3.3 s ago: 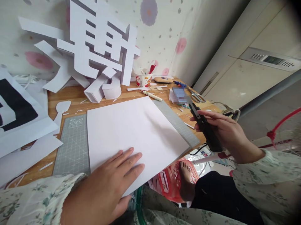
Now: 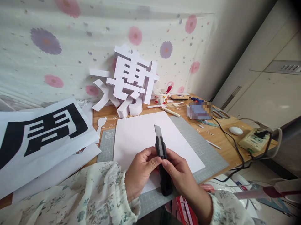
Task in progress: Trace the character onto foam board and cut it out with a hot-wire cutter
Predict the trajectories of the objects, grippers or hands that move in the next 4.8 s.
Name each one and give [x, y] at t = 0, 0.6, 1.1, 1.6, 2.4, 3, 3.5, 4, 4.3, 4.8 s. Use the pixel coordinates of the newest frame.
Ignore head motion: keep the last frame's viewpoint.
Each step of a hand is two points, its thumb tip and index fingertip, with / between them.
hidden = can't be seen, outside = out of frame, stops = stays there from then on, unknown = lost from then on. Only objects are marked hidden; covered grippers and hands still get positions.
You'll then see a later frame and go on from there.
black utility knife: [163, 162] [164, 165] [171, 171] [205, 168] [224, 147] [206, 185] outside [256, 159] [218, 154] [218, 162]
left hand: [166, 157]/[162, 156] [165, 155]/[162, 157] [165, 156]/[165, 158] [175, 185]/[180, 179] [165, 169]/[170, 163] [176, 175]/[166, 173] [164, 158]/[164, 165] outside [168, 200]/[170, 165] [176, 203]/[181, 182]
right hand: [161, 159]/[153, 150] [161, 164]/[155, 145] [169, 158]/[167, 140] [185, 161]/[193, 141] [213, 144]/[208, 144] [175, 169]/[178, 158] [240, 163]/[236, 153] [213, 149]/[215, 142] [192, 149]/[195, 146] [186, 156]/[188, 154]

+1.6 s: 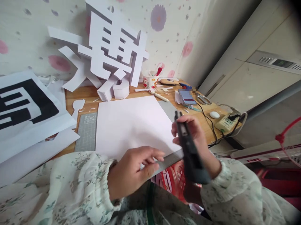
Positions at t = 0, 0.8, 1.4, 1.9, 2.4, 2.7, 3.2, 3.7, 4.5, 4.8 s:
black utility knife: [188, 147] [207, 128] [187, 161] [276, 143] [229, 137] [199, 135] [199, 141] [196, 140] stops
left hand: [160, 164]/[164, 159] [151, 151]/[155, 145] [161, 156]/[152, 154] [150, 141]/[149, 147] [163, 214]/[161, 224] [152, 176]/[155, 147] [159, 178]/[165, 161] [157, 180]/[163, 159] [158, 166]/[163, 159] [157, 166]/[163, 158]
right hand: [171, 142]/[179, 124] [197, 125]/[193, 126] [161, 150]/[163, 140] [218, 140]/[216, 132] [196, 131]/[198, 124] [177, 131]/[180, 129] [171, 138]/[173, 136] [169, 140]/[171, 137] stops

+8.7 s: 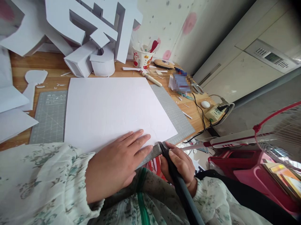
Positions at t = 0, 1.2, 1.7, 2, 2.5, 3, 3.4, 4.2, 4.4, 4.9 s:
black utility knife: [178, 181] [187, 131] [187, 133] [187, 137] [189, 139] [189, 149] [188, 156] [190, 174] [186, 177] [176, 184]
left hand: [138, 172]/[151, 150] [143, 163]/[151, 150] [143, 165]/[152, 149] [140, 167]/[152, 150] [140, 169]/[152, 150] [140, 169]/[151, 149] [139, 167]/[153, 150] [139, 167]/[150, 150] [138, 168]/[151, 149] [138, 169]/[151, 150]
right hand: [165, 155]/[167, 156] [161, 128]/[162, 125] [160, 131]/[161, 128] [161, 132]/[161, 130] [163, 134]/[163, 132] [163, 136]/[164, 135] [163, 141]/[164, 137] [165, 150]/[167, 146] [166, 155]/[168, 150] [163, 157]/[165, 155]

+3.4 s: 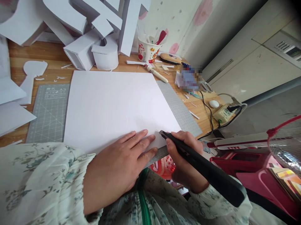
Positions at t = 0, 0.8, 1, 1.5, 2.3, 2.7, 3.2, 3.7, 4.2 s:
black utility knife: [197, 161] [199, 182] [194, 185] [182, 192] [183, 195] [184, 196] [197, 184] [203, 140] [198, 136]
left hand: [141, 168]/[157, 151] [141, 168]/[154, 151] [140, 169]/[155, 151] [140, 170]/[155, 151] [140, 170]/[155, 152] [139, 170]/[155, 152] [139, 170]/[155, 151] [141, 169]/[156, 152] [150, 160]/[156, 151]
right hand: [168, 143]/[170, 139] [171, 153]/[173, 149] [171, 158]/[174, 153] [169, 159]/[171, 160] [168, 161]/[172, 161] [168, 161]/[171, 161] [171, 159]/[175, 153] [170, 132]/[172, 128] [168, 132]/[169, 127]

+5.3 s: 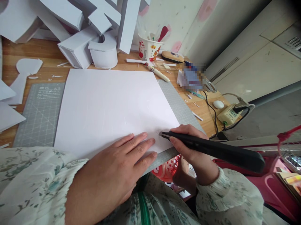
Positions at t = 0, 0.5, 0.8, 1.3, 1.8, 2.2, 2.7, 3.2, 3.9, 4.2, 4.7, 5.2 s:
black utility knife: [206, 147] [210, 170] [210, 182] [196, 201] [191, 209] [202, 198] [205, 194] [231, 158] [235, 158] [246, 153] [214, 142] [204, 143]
white foam board sheet: [116, 111] [116, 111] [116, 111] [116, 111] [116, 111] [116, 111] [116, 111] [116, 110] [113, 115] stops
left hand: [143, 175]/[156, 158] [142, 177]/[156, 158] [143, 175]/[154, 157] [139, 175]/[154, 157] [139, 179]/[155, 156] [137, 179]/[155, 156] [137, 178]/[154, 156] [137, 179]/[155, 156] [138, 188]/[156, 160] [137, 181]/[155, 161] [142, 172]/[153, 162] [143, 173]/[154, 161]
right hand: [170, 139]/[171, 136] [171, 144]/[173, 145] [171, 152]/[173, 150] [172, 166]/[174, 162] [171, 167]/[172, 167] [173, 166]/[175, 162] [175, 167]/[177, 162] [196, 142]/[197, 142] [202, 149]/[202, 148] [214, 145]/[209, 135] [183, 140]/[188, 142] [169, 140]/[176, 148]

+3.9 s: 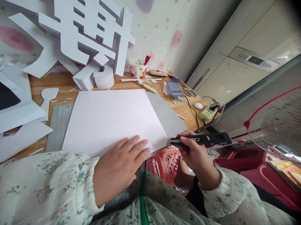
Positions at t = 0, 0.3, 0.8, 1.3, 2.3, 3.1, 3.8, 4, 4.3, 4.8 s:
black utility knife: [200, 139] [203, 134] [183, 129] [179, 132] [180, 133] [180, 130] [180, 127] [181, 127] stops
left hand: [139, 175]/[150, 152] [137, 171]/[149, 153] [140, 161]/[148, 154] [141, 162]/[149, 154] [140, 163]/[151, 152] [140, 163]/[150, 152] [135, 161]/[150, 152] [135, 161]/[150, 152] [134, 162]/[150, 153] [137, 160]/[150, 153]
right hand: [180, 137]/[182, 138] [185, 132]/[184, 127] [164, 131]/[169, 133] [157, 134]/[163, 140] [157, 135]/[165, 141] [158, 134]/[167, 138] [161, 133]/[169, 135] [162, 132]/[170, 135] [161, 132]/[169, 134] [165, 130]/[172, 132]

